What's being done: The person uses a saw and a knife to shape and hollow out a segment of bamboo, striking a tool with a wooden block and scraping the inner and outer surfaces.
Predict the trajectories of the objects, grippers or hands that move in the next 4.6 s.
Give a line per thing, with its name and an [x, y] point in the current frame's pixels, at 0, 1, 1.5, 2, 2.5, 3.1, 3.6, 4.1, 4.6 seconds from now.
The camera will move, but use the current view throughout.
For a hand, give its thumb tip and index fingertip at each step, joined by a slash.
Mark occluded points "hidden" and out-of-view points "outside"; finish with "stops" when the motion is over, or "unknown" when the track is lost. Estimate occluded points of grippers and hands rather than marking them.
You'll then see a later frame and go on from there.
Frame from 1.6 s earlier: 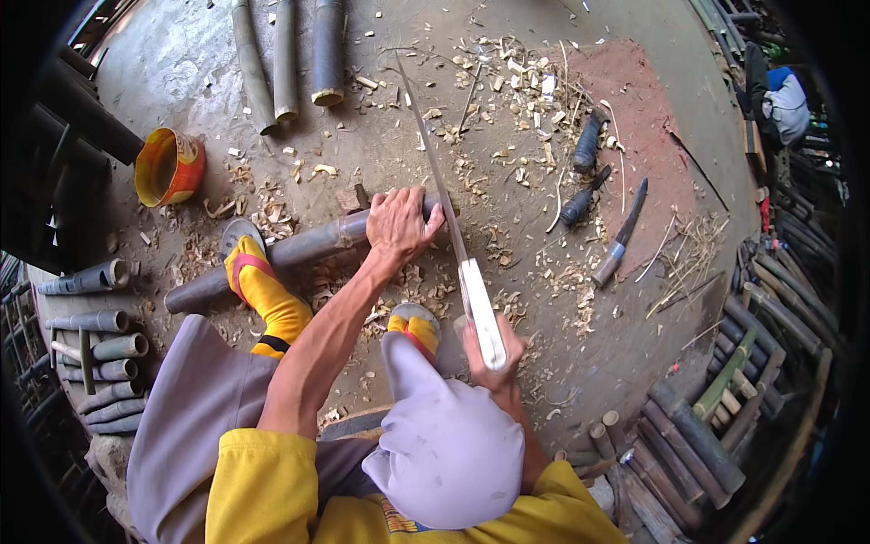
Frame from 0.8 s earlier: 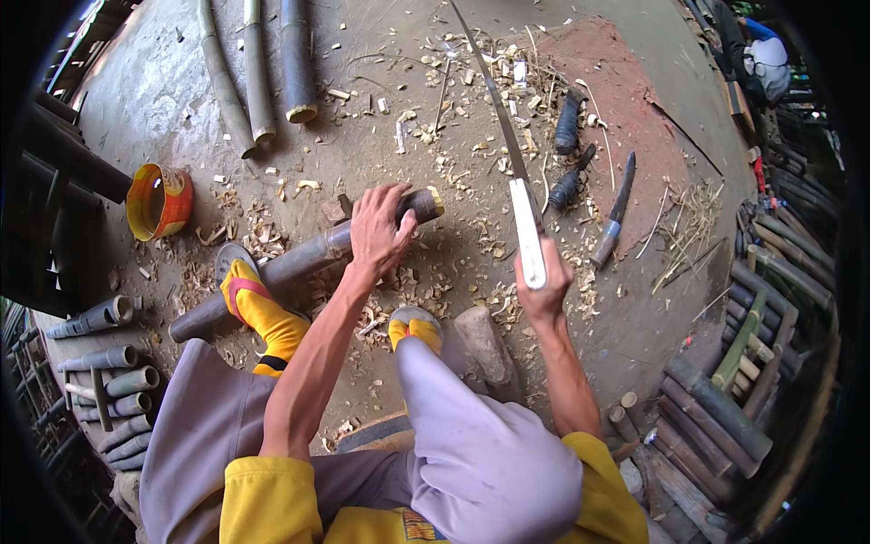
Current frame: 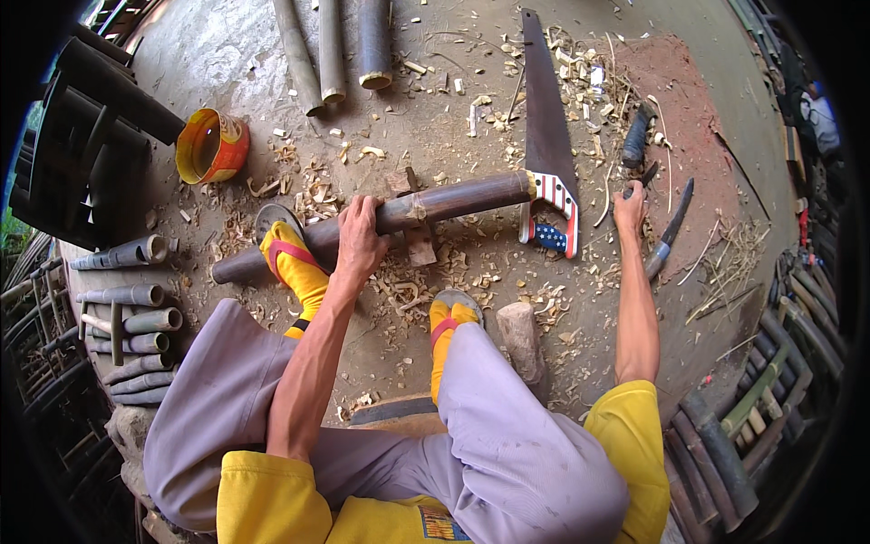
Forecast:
chisel with black wrapped handle: [635, 188] [483, 258] [466, 263] [466, 260] [462, 209] [472, 185] [467, 182] [461, 181] [299, 202]
wooden club mallet: [522, 344] [522, 336] [522, 346] [522, 346] [645, 292] [650, 261] [538, 190] [529, 186] [584, 222]
left hand: [386, 236]/[379, 201] [491, 272]/[502, 239] [491, 288]/[487, 260] [493, 281]/[485, 251] [489, 219]/[475, 198] [493, 185]/[475, 170] [488, 178]/[469, 167] [485, 181]/[468, 167] [334, 191]/[320, 190]
right hand: [620, 189]/[634, 182] [518, 363]/[551, 329] [511, 365]/[546, 329] [510, 366]/[547, 327] [596, 337]/[654, 287] [606, 283]/[657, 203] [560, 256]/[621, 183] [551, 256]/[627, 182] [564, 272]/[631, 214]

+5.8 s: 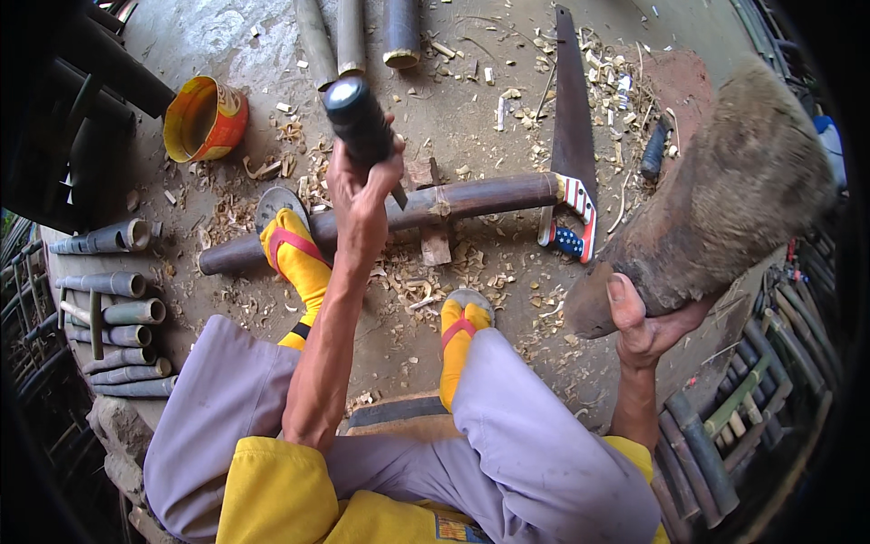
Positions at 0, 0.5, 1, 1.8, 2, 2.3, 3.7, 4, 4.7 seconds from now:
chisel with black wrapped handle: [372, 147] [407, 149] [408, 147] [454, 145] [465, 148] [456, 139] [514, 143] [467, 113] [535, 279]
wooden club mallet: [707, 211] [633, 218] [614, 228] [678, 145] [559, 130] [691, 145] [624, 116] [643, 228] [530, 356]
left hand: [409, 161]/[390, 129] [445, 143]/[424, 134] [445, 138]/[424, 132] [489, 148]/[467, 131] [504, 156]/[486, 136] [494, 148]/[473, 131] [541, 153]/[526, 137] [487, 98]/[472, 92] [536, 296]/[564, 280]
right hand: [616, 284]/[714, 240] [583, 284]/[663, 224] [574, 287]/[649, 224] [649, 185]/[693, 82] [601, 189]/[641, 96] [663, 174]/[717, 90] [638, 183]/[665, 93] [620, 266]/[676, 218] [516, 377]/[550, 337]

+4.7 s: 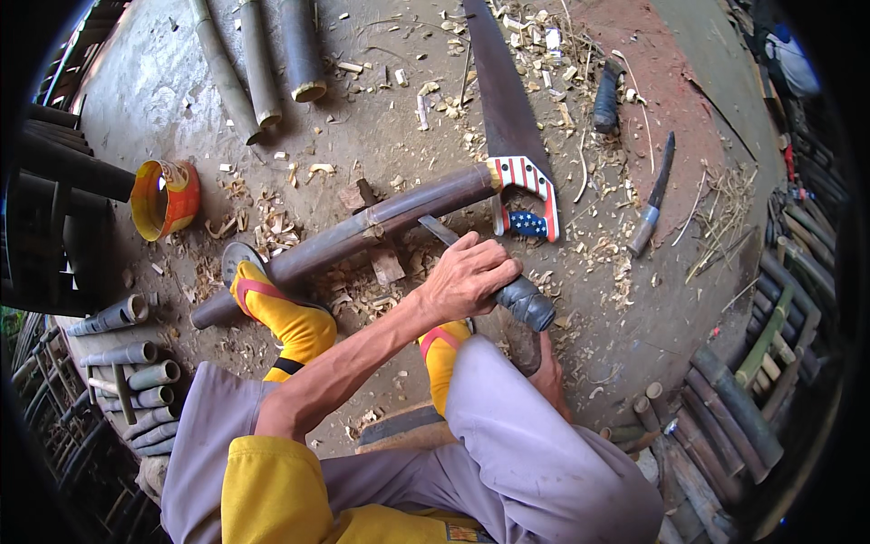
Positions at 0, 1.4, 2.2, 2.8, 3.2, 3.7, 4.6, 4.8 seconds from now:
dark bamboo segment: [347, 237] [347, 237] [347, 237] [337, 240] [333, 244] [324, 247] [327, 249] [331, 244]
chisel with black wrapped handle: [489, 275] [450, 170] [466, 271] [472, 280] [413, 284] [377, 296] [380, 282] [369, 303]
wooden club mallet: [522, 347] [689, 173] [540, 327] [528, 321] stops
left hand: [497, 291]/[518, 270] [490, 187]/[483, 164] [484, 284]/[481, 278] [464, 184]/[465, 171] [468, 184]/[471, 182] [479, 183]/[480, 182] [395, 222]/[392, 200] [398, 215]/[400, 204]
right hand: [510, 371]/[539, 324] [615, 283]/[704, 173] [536, 357]/[570, 314] [465, 311]/[476, 293] [419, 320]/[431, 288] [376, 335]/[376, 326] [385, 316]/[388, 290] [363, 331]/[369, 312]

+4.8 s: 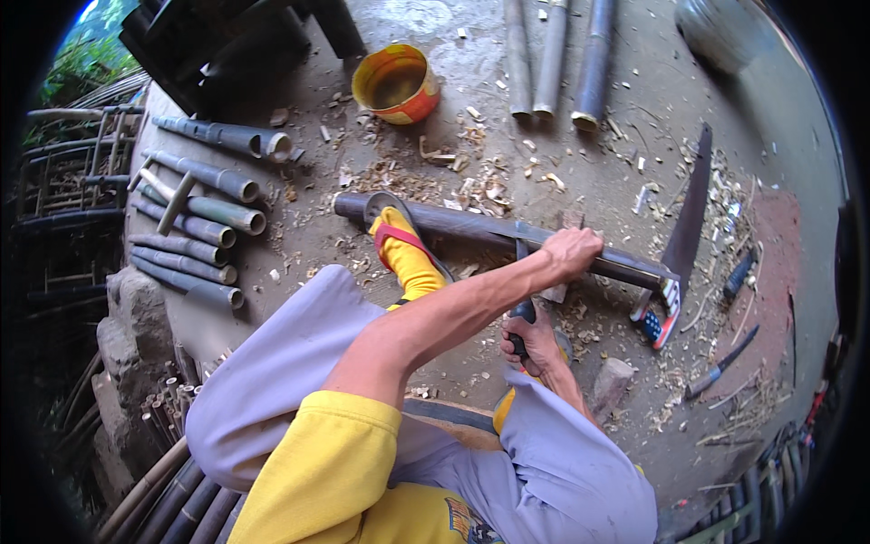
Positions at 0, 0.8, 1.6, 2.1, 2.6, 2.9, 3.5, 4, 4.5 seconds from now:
dark bamboo segment: [506, 235] [546, 243] [541, 240] stops
chisel with black wrapped handle: [522, 302] [549, 298] [529, 295] [561, 347] [561, 315] [536, 299] [548, 269] [546, 242] [545, 251]
wooden club mallet: [608, 390] [608, 390] [608, 390] [608, 390] [605, 393] [604, 395] [641, 382] [737, 320] [733, 353]
left hand: [584, 255]/[588, 249] [610, 264]/[619, 248] [604, 263]/[610, 254] [602, 260]/[614, 245] [560, 329]/[574, 315] [553, 302]/[540, 297] [559, 277]/[558, 262] [568, 256]/[560, 237] [560, 256]/[558, 244]
right hand: [504, 320]/[513, 309] [529, 325]/[552, 309] [508, 323]/[517, 299] [555, 371]/[574, 353] [604, 370]/[625, 350] [582, 412]/[620, 402] [614, 420]/[661, 388] [679, 376]/[755, 312] [684, 376]/[743, 330]

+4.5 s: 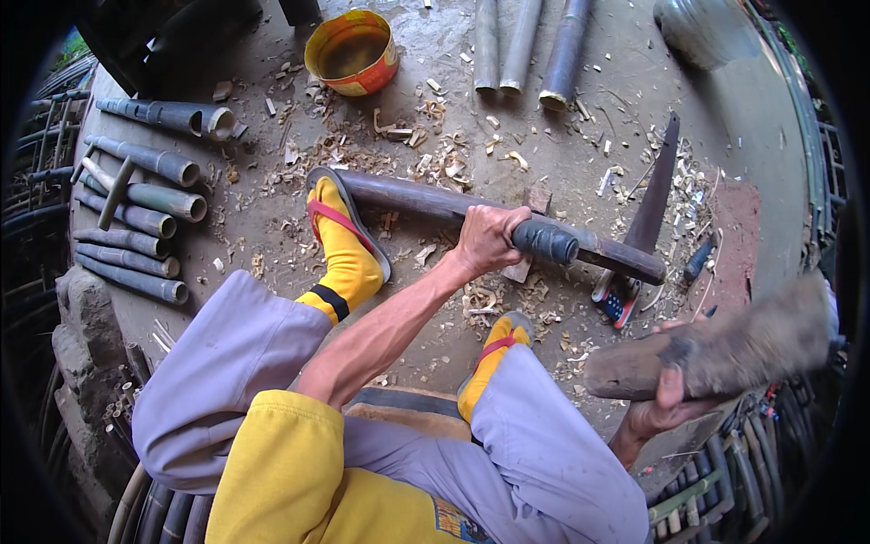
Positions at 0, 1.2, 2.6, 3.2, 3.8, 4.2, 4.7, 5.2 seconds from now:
chisel with black wrapped handle: [511, 233] [468, 261] [473, 239] [477, 217] [457, 212] [380, 193] [417, 165] [442, 170]
wooden club mallet: [714, 347] [582, 321] [568, 286] [682, 309] [637, 292] [601, 315] [594, 315] [587, 314]
left hand: [526, 239]/[525, 226] [485, 253]/[468, 257] [492, 237]/[481, 226] [497, 224]/[482, 210] [483, 215]/[471, 206] [411, 180]/[397, 186] [457, 157]/[437, 147] [480, 169]/[469, 172]
right hand: [666, 367]/[718, 322] [547, 359]/[610, 319] [529, 352]/[607, 290] [625, 353]/[683, 286] [590, 326]/[674, 295] [570, 339]/[634, 311] unknown

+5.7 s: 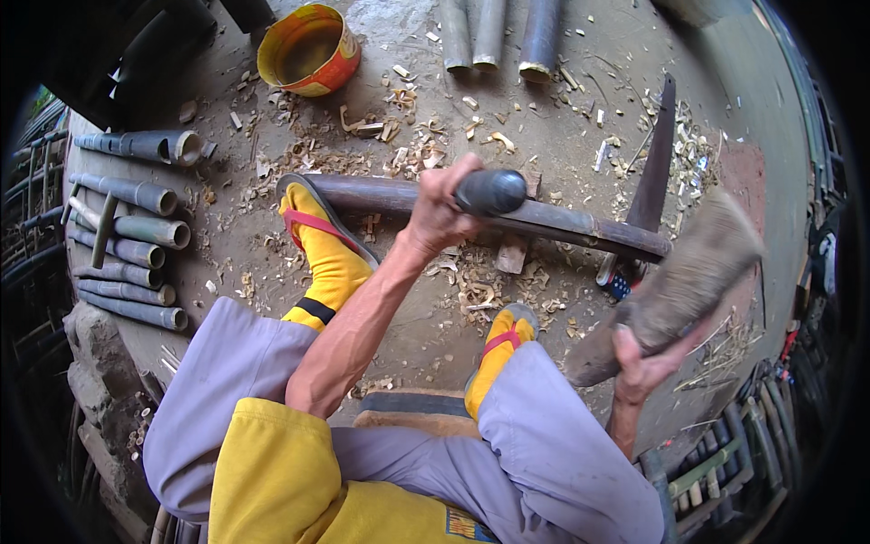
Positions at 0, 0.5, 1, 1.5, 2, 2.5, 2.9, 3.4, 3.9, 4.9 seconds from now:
chisel with black wrapped handle: [462, 194] [492, 206] [470, 138] [360, 176] [419, 181] [443, 194] [439, 141] [291, 178] [357, 174] [401, 185]
wooden club mallet: [669, 292] [744, 309] [616, 269] [605, 284] [699, 270] [712, 275] [584, 252] [585, 283] [605, 251] [553, 217]
left hand: [499, 201]/[484, 180] [514, 212]/[503, 196] [493, 147]/[483, 140] [400, 162]/[384, 161] [454, 187]/[442, 166] [463, 195]/[452, 184] [451, 143]/[447, 136] [311, 150]/[296, 162] [387, 156]/[370, 159] [420, 183]/[411, 170]
right hand: [626, 334]/[709, 297] [723, 342]/[760, 263] [583, 307]/[658, 251] [571, 327]/[637, 277] [653, 315]/[724, 256] [643, 313]/[707, 228] [552, 303]/[629, 237] [557, 325]/[625, 266] [566, 310]/[654, 240] [482, 286]/[564, 193]

